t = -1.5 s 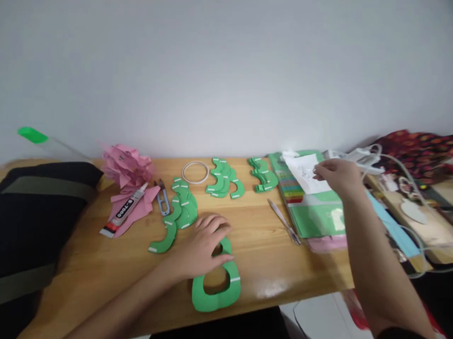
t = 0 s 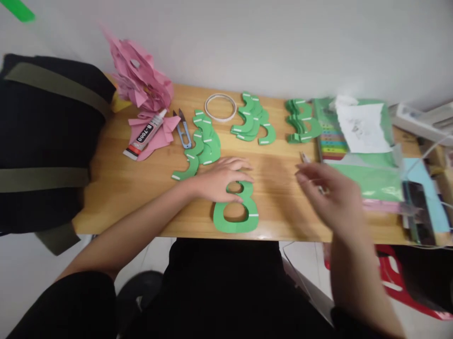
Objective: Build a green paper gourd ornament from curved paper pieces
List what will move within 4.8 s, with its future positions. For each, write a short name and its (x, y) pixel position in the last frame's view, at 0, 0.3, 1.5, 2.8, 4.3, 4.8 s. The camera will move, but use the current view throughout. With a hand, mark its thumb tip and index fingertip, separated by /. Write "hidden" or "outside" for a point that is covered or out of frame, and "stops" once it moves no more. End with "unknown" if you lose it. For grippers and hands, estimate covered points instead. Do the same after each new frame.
left hand: (240, 201)/(253, 184) (243, 199)/(252, 183) (244, 209)/(254, 182) (248, 199)/(249, 188) (246, 196)/(250, 189) (246, 195)/(252, 194)
right hand: (299, 174)/(296, 167) (255, 197)/(258, 182) (260, 203)/(254, 194) (262, 204)/(257, 201) (261, 199)/(255, 198) (259, 196)/(254, 197)

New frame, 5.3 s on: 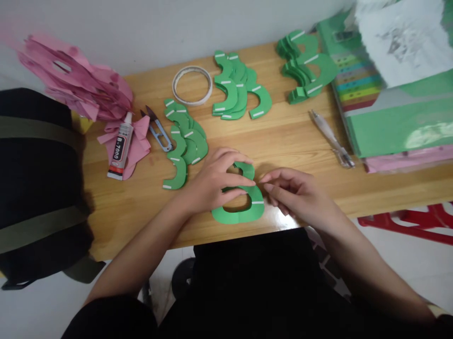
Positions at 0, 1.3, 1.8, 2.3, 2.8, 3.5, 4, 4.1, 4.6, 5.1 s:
green paper gourd ornament: (239, 193) (239, 193) (237, 185) (246, 188) (258, 203) hidden hidden hidden hidden hidden
left hand: (249, 189)/(254, 186) (245, 187)/(250, 163) (244, 180)/(236, 167) (242, 182)/(239, 172) (246, 195)/(244, 178) unknown
right hand: (264, 186)/(262, 186) (257, 183)/(254, 182) (250, 172)/(251, 174) (269, 174)/(259, 177) (265, 144)/(242, 152) unknown

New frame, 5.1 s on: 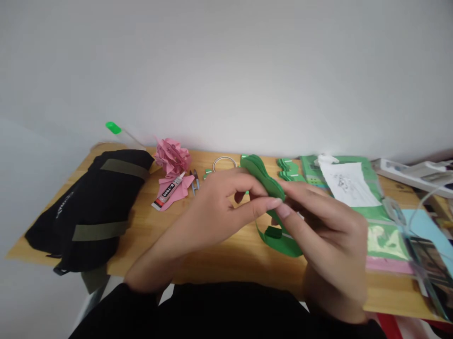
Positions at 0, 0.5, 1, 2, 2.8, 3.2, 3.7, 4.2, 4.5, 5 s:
green paper gourd ornament: (272, 202) (279, 205) (284, 204) (279, 210) (276, 218) (270, 213) (266, 213) (267, 215) (267, 216) (259, 205)
left hand: (278, 200)/(268, 210) (297, 202)/(277, 214) (291, 203)/(281, 217) (287, 196)/(265, 150) (286, 183)/(267, 178) (283, 184)/(267, 179) (282, 187)/(273, 182) (283, 187)/(273, 183) (282, 185)/(272, 183) (272, 169)/(257, 169)
right hand: (276, 209)/(280, 178) (284, 213)/(287, 185) (288, 209)/(291, 181) (291, 211)/(288, 187) (295, 192)/(289, 190) (292, 199)/(286, 191) (278, 206)/(278, 201) (281, 205)/(281, 204) (281, 207)/(279, 206) (278, 202)/(271, 202)

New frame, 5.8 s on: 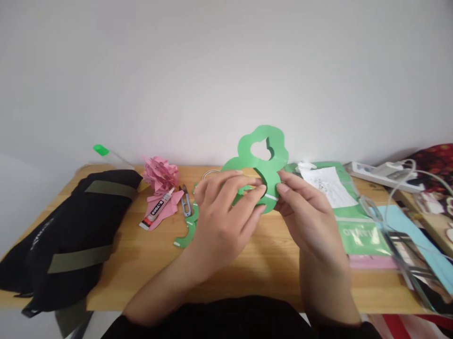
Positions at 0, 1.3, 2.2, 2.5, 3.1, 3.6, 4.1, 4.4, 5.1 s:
green paper gourd ornament: (259, 169) (254, 168) (251, 177) (257, 181) (261, 184) (260, 183) (259, 179) (251, 184) (258, 207)
left hand: (258, 200)/(266, 191) (260, 203)/(269, 187) (262, 197)/(263, 186) (267, 198)/(264, 191) (267, 200)/(267, 195) (269, 201)/(269, 196) (264, 198)/(268, 196) (261, 197)/(276, 187) (268, 202)/(280, 200)
right hand: (277, 183)/(271, 172) (269, 206)/(265, 170) (275, 196)/(277, 187) (272, 206)/(278, 191) (275, 208)/(275, 200) (275, 209)/(274, 198) (274, 211)/(275, 195) (276, 210)/(277, 196) (278, 203)/(275, 198)

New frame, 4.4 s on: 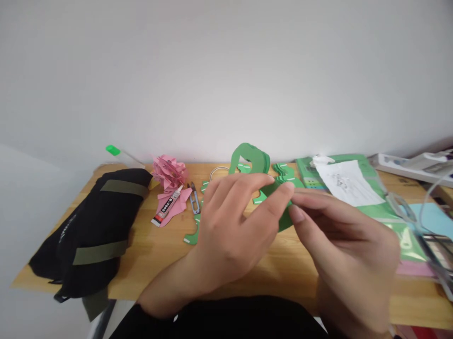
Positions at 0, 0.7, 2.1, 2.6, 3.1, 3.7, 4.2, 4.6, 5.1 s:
green paper gourd ornament: (260, 184) (269, 210) (273, 213) (273, 219) (273, 228) (272, 230) (273, 229) (270, 232) (271, 235)
left hand: (271, 199)/(289, 188) (280, 205)/(294, 203) (270, 212)/(283, 210) (274, 210)/(281, 213) (273, 213)/(274, 217) (274, 214)/(274, 216) (274, 213)/(271, 222) (275, 213)/(268, 221) (274, 204)/(267, 210)
right hand: (290, 213)/(290, 199) (292, 205)/(288, 200) (294, 203)/(294, 195) (287, 202)/(286, 198) (284, 206)/(279, 206) (280, 204)/(279, 206) (284, 200)/(282, 202) (279, 203)/(277, 203) (279, 203)/(278, 205)

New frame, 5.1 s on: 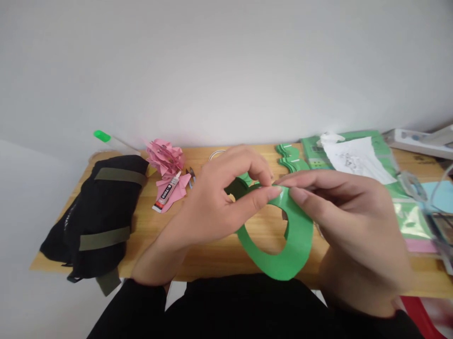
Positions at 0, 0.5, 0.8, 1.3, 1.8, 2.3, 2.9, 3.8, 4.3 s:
green paper gourd ornament: (275, 222) (272, 221) (271, 218) (265, 211) (260, 211) (265, 210) stops
left hand: (279, 187)/(271, 195) (263, 173)/(260, 178) (265, 174)/(264, 182) (258, 172)/(254, 184) (254, 172)/(253, 178) (265, 177)/(257, 190) stops
right hand: (285, 186)/(284, 189) (277, 197)/(277, 181) (271, 200)/(276, 182) (262, 192)/(264, 182) (275, 186)/(274, 174) (276, 182)/(277, 179) (276, 182)/(276, 179) (273, 183)/(274, 178) (279, 182)/(275, 178)

